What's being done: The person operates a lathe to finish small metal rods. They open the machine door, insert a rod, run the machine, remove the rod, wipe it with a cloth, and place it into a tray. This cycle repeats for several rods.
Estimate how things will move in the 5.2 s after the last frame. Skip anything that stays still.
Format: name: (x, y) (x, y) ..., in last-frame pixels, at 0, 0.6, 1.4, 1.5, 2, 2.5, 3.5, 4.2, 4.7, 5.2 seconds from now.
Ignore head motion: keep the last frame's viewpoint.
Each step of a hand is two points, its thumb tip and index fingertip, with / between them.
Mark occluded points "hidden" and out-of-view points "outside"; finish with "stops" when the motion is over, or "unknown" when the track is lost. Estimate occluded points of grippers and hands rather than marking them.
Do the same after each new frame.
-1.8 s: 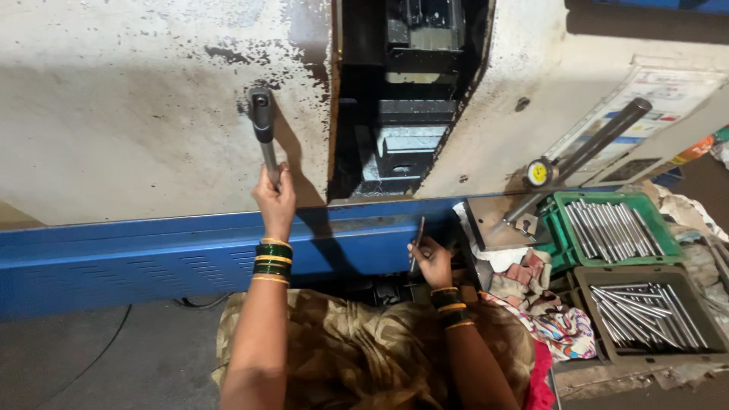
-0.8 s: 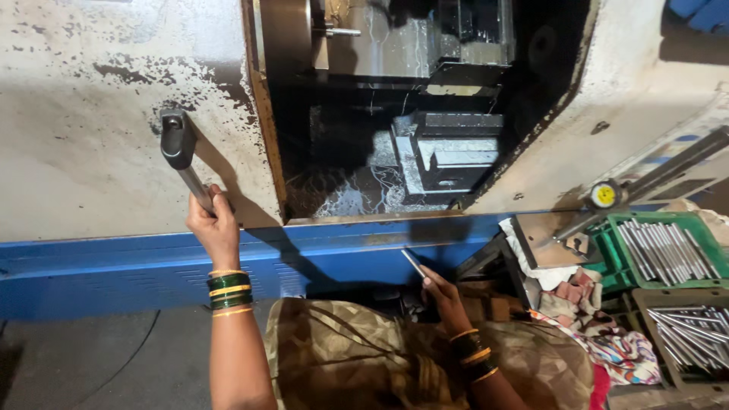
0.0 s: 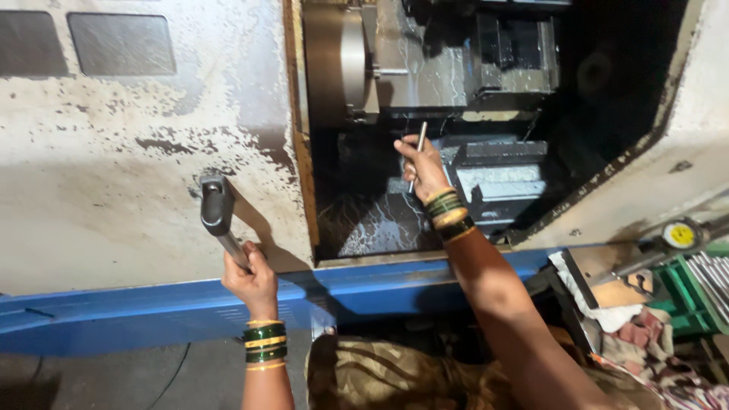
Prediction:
white sliding lathe door with handle: (137, 165) (147, 160) (144, 157) (144, 158) (153, 158) (145, 152) (141, 155) (104, 149) (242, 156) (348, 177)
small steel rod: (418, 153) (427, 92) (420, 100) (419, 81) (403, 81) (397, 79) (396, 82) (374, 90) hidden hidden
small steel rod: (391, 72) (402, 78) (435, 102) (434, 105) (413, 112) (413, 127) (415, 128) (583, 38) outside outside
left hand: (250, 244)/(251, 247) (260, 251)/(259, 254) (258, 250)/(258, 253) (259, 250)/(258, 252) (265, 251)/(265, 256) (257, 249)/(258, 256) (254, 251)/(255, 259) (242, 249)/(245, 255) (347, 255)/(346, 262) (454, 272)/(452, 277)
right hand: (400, 141)/(406, 141) (424, 67)/(419, 83) (434, 64)/(422, 94) (439, 65)/(429, 84) (410, 73)/(403, 92) (396, 110)/(415, 79) (395, 116)/(413, 81) (547, 46)/(556, 12) outside outside

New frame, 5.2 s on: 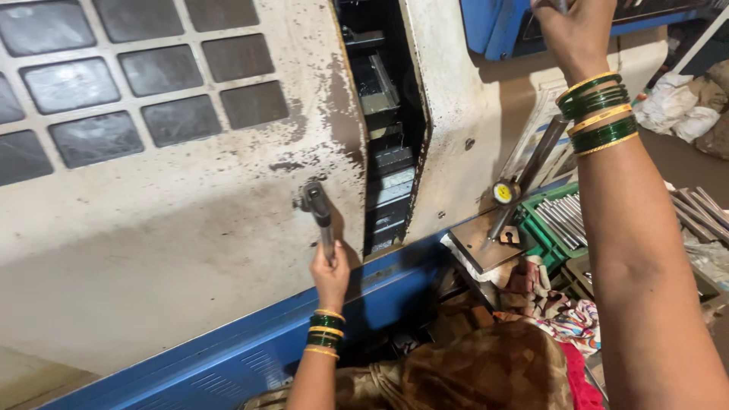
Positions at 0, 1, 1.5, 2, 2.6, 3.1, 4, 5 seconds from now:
white sliding lathe door with handle: (216, 188) (251, 169) (254, 169) (253, 169) (260, 174) stops
small steel rod: (559, 6) (500, 149) (477, 203) (490, 240) (495, 237) (477, 236) (435, 295) (405, 291)
pink and beige wiping cloth: (529, 282) (529, 282) (529, 282) (529, 282) (529, 282) (529, 282) (512, 269) (455, 254)
left hand: (339, 243)/(339, 249) (369, 226)/(365, 235) (367, 223)/(365, 228) (366, 231)/(361, 227) (366, 234)/(358, 228) (392, 270)/(374, 249) (436, 320)/(439, 319) (410, 314)/(414, 315)
right hand: (540, 8)/(547, 5) outside (460, 209)/(464, 201) (477, 233)/(482, 229) (481, 226)/(483, 224) (462, 231)/(466, 226) (492, 267)/(498, 266) (474, 261)/(464, 238)

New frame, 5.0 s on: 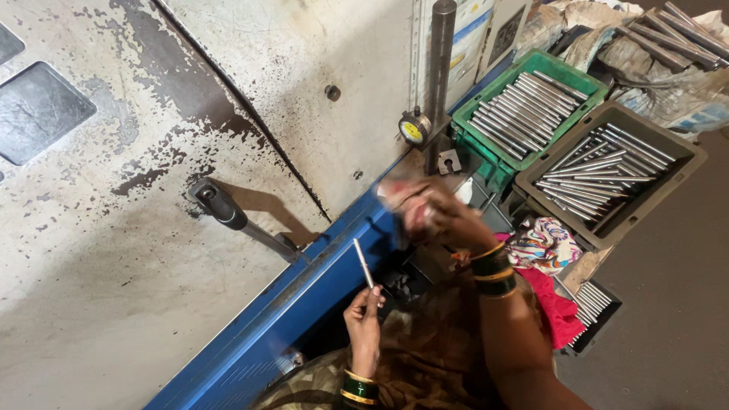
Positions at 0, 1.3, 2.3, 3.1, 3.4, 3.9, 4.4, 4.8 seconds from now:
small steel rod: (366, 268) (382, 284) (334, 263) (334, 293) (321, 297) (331, 299) (328, 306) (359, 301)
pink and beige wiping cloth: (410, 207) (358, 261) (348, 282) (359, 298) (358, 293) (364, 300) (443, 199) (514, 161)
left hand: (376, 291)/(382, 289) (388, 299)/(383, 291) (363, 291)/(354, 283) (320, 291)/(336, 285) (296, 299)/(307, 286) (305, 296)/(322, 293) (293, 305)/(313, 305) (323, 296)/(344, 296)
right hand: (424, 220)/(408, 197) (371, 231)/(350, 231) (341, 280)/(333, 264) (343, 306)/(341, 295) (345, 301)/(334, 285) (370, 298)/(347, 295) (442, 188)/(437, 184) (483, 175)/(489, 162)

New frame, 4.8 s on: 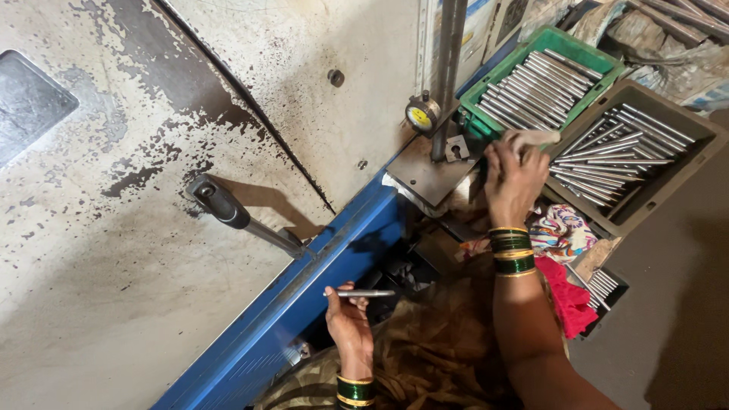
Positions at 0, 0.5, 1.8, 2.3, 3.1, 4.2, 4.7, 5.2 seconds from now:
small steel rod: (362, 293) (377, 242) (431, 173) (428, 174) (427, 167) (427, 156) (428, 159) (459, 157)
pink and beige wiping cloth: (523, 148) (490, 193) stops
left hand: (325, 289)/(347, 288) (362, 246)/(373, 241) (421, 211)/(417, 196) (420, 210)/(417, 195) (428, 192)/(419, 173) (432, 180)/(426, 164) (426, 189)/(421, 172) (417, 216)/(417, 201)
right hand: (490, 163)/(497, 149) (394, 238)/(383, 217) (420, 184)/(428, 178) (420, 182)/(428, 178) (421, 166)/(428, 159) (427, 159)/(427, 141) (420, 161)/(426, 144) (444, 154)/(449, 146)

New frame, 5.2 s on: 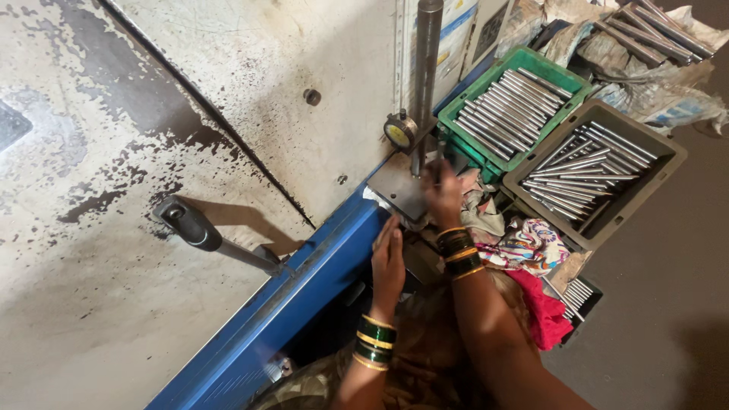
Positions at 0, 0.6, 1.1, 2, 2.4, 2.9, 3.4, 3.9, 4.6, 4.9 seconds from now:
small steel rod: (439, 173) (450, 159) (429, 199) (342, 279) (339, 280) (336, 293) (328, 305) (333, 305) (353, 282) (329, 288)
small notched metal snap gauge: (432, 166) (433, 168) (398, 215) (339, 280) (336, 280) (336, 281) (332, 297) (326, 313) (323, 298) (323, 294)
left hand: (398, 231)/(397, 217) (386, 270)/(396, 258) (380, 266)/(376, 249) (331, 277)/(339, 272) (330, 276)/(338, 271) (330, 277)/(337, 267) (328, 289)/(339, 280) (324, 296)/(339, 294) (318, 288)/(331, 283) (316, 285)/(327, 279)
right hand: (424, 170)/(429, 163) (435, 167)/(453, 160) (405, 212)/(410, 208) (350, 284)/(343, 268) (348, 285)/(345, 274) (344, 295)/(342, 286) (346, 309)/(336, 301) (346, 313)/(346, 311) (344, 296)/(356, 293) (346, 295)/(334, 286)

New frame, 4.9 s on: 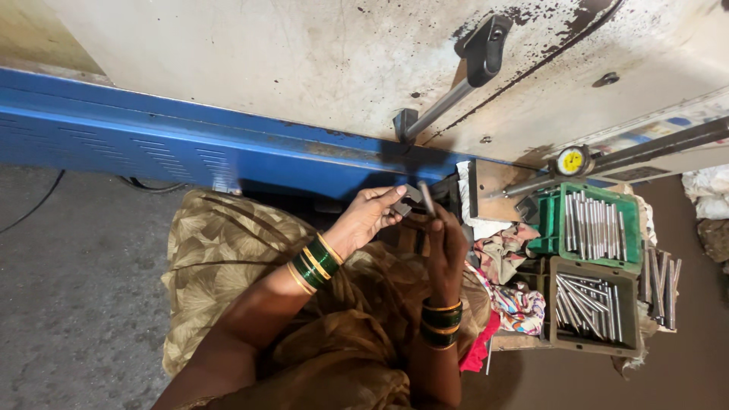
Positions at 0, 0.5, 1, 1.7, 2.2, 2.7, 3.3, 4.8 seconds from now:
small steel rod: (428, 203) (415, 204) (413, 206) (408, 217) (404, 209) (407, 214) (416, 237) (544, 227)
small notched metal snap gauge: (408, 200) (410, 203) (407, 203) (406, 216) (400, 211) (401, 214) (396, 218) (504, 192)
left hand: (400, 190)/(407, 195) (401, 195)/(409, 199) (399, 195)/(408, 197) (403, 204)/(412, 208) (396, 198)/(406, 205) (398, 201)/(407, 204) (404, 204)/(411, 207) (435, 243)/(443, 241)
right hand: (433, 220)/(432, 206) (422, 220)/(431, 213) (417, 220)/(429, 212) (418, 232)/(407, 240) (411, 225)/(407, 226) (409, 229)/(408, 218) (409, 232)/(416, 240) (530, 227)/(538, 233)

